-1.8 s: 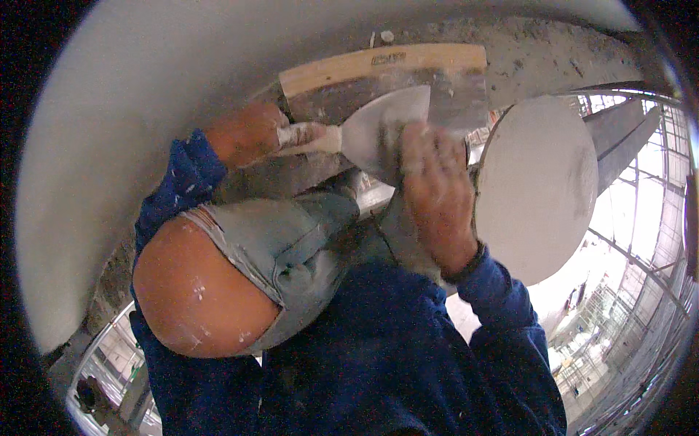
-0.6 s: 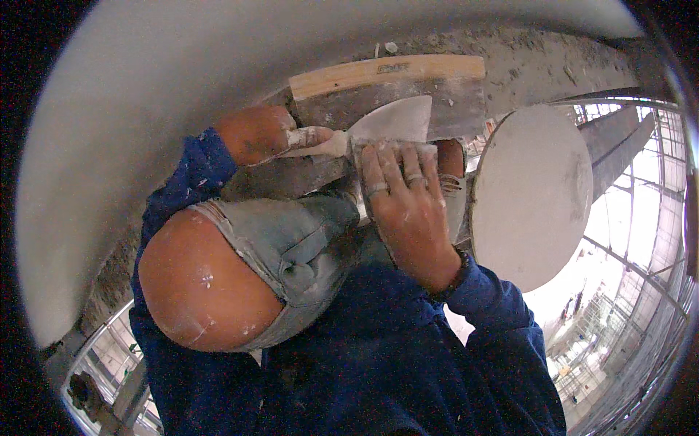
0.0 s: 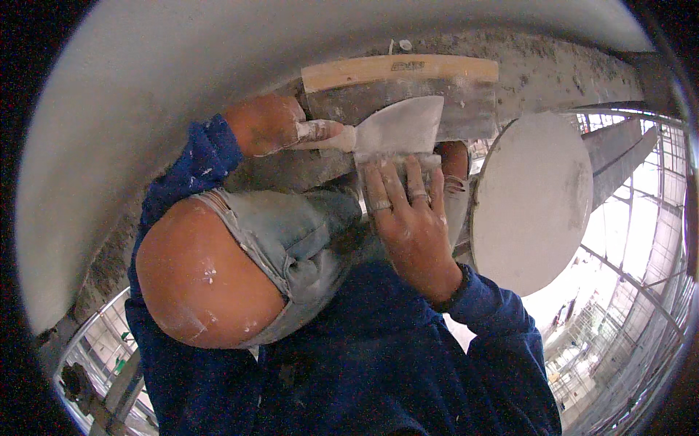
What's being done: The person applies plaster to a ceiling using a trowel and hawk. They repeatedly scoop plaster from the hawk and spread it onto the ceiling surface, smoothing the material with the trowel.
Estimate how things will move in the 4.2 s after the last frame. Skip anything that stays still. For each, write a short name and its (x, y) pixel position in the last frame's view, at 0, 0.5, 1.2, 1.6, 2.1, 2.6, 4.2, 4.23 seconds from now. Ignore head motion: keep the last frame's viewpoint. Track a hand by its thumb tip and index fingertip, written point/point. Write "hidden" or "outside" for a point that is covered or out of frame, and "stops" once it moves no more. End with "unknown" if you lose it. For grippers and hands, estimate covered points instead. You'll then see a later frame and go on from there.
putty knife with white handle: (382, 133) (381, 137) (467, 4) outside outside outside (369, 74) (369, 77)
small rectangular metal scraper: (400, 181) (394, 219) (432, 69) (416, 75) (474, 72) (395, 53) (510, 149) (512, 161)
left hand: (335, 138)/(301, 135) (336, 137)/(302, 135) (335, 127)/(354, 68) (332, 123)/(362, 65) (345, 26)/(332, 6) (368, 49)/(360, 7) (312, 117)/(314, 96) (314, 124)/(318, 101)
right hand: (388, 209)/(375, 167) (390, 241)/(373, 203) (429, 137)/(475, 43) (418, 120)/(443, 28) (429, 130)/(485, 53) (386, 107)/(418, 29) (508, 168)/(510, 120) (511, 177)/(511, 129)

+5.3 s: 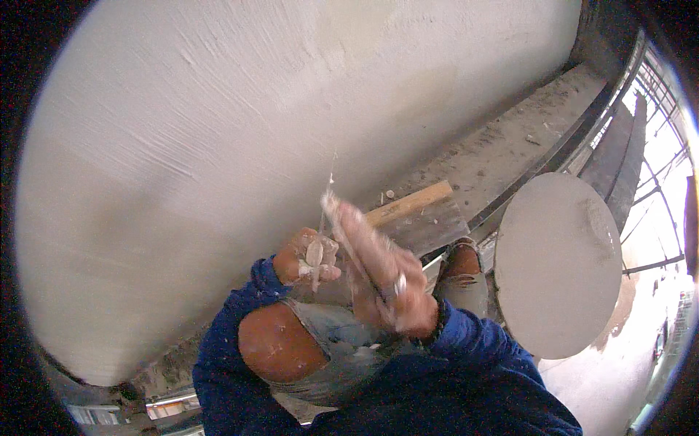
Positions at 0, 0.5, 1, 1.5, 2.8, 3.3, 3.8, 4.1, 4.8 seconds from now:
putty knife with white handle: (321, 234) (330, 234) (336, 238) (346, 234) (317, 252) (271, 306) (299, 302) stops
wide skimming blade with wooden grip: (402, 227) (402, 227) (402, 227) (402, 227) (402, 227) (402, 227) (402, 227) (379, 263) (424, 242)
small rectangular metal scraper: (356, 249) (385, 234) (421, 162) (393, 232) (382, 224) (481, 257) (481, 266) (484, 273) (517, 204)
left hand: (328, 277)/(326, 263) (324, 273)/(327, 250) (319, 274)/(328, 247) (330, 267)/(333, 252) (271, 266)/(266, 257) (262, 328)/(260, 331) (286, 273)/(273, 262) (355, 266)/(347, 235) (399, 232)/(388, 211)
right hand: (350, 273)/(350, 218) (390, 262)/(378, 215) (429, 159)/(438, 147) (389, 206)/(361, 201) (389, 257)/(391, 223) (494, 264)/(490, 251) (492, 262)/(487, 248) (499, 272)/(495, 260) (513, 223)/(520, 191)

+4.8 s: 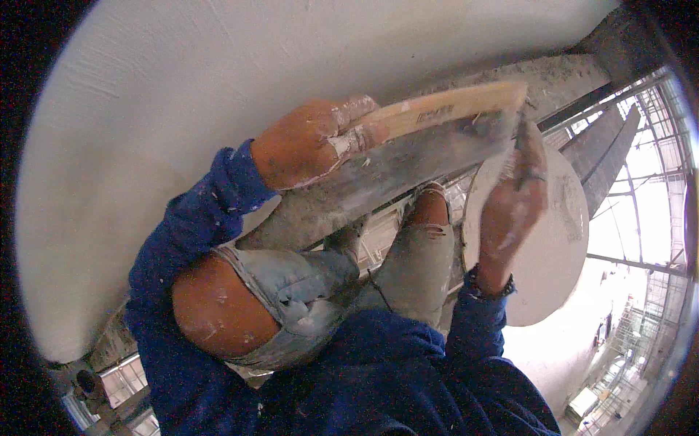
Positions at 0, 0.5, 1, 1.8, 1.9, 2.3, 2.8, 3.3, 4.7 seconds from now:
wide skimming blade with wooden grip: (428, 142) (411, 30) (369, 15) outside outside (397, 104) (401, 157) (401, 168) (395, 168)
small rectangular metal scraper: (518, 142) (537, 63) (383, 145) (484, 64) (419, 96) (437, 176) (411, 216) (399, 230) (395, 224)
left hand: (380, 139)/(367, 118) (334, 81)/(329, 64) (307, 73)/(302, 56) (305, 41)/(305, 38) (302, 37)/(307, 40) (351, 104)/(350, 92) (378, 152)/(367, 135) (371, 154)/(366, 144) (365, 151)/(364, 145)
right hand: (509, 160)/(524, 129) (519, 94)/(525, 65) (397, 151)/(397, 113) (477, 116)/(472, 81) (437, 154)/(421, 126) (441, 175)/(440, 161) (413, 211)/(417, 193) (400, 224)/(399, 206) (391, 223)/(389, 205)

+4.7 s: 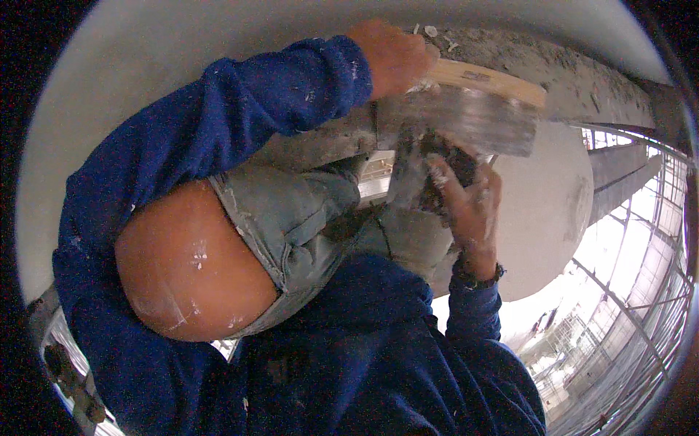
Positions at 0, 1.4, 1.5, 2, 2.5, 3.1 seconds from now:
wide skimming blade with wooden grip: (464, 106) (563, 191) (565, 198) (467, 104) (451, 110) (449, 120)
small rectangular metal scraper: (430, 172) (581, 277) (585, 297) (473, 178) (456, 160) (445, 86)
left hand: (415, 69)/(414, 61) (472, 140)/(510, 127) (475, 139)/(515, 140) (399, 85)/(422, 80) (376, 57)/(391, 29) (382, 80)/(393, 31)
right hand: (427, 168)/(429, 145) (587, 275)/(587, 266) (600, 293)/(605, 280) (462, 211)/(458, 176) (436, 190)/(428, 146) (432, 110)/(413, 58)

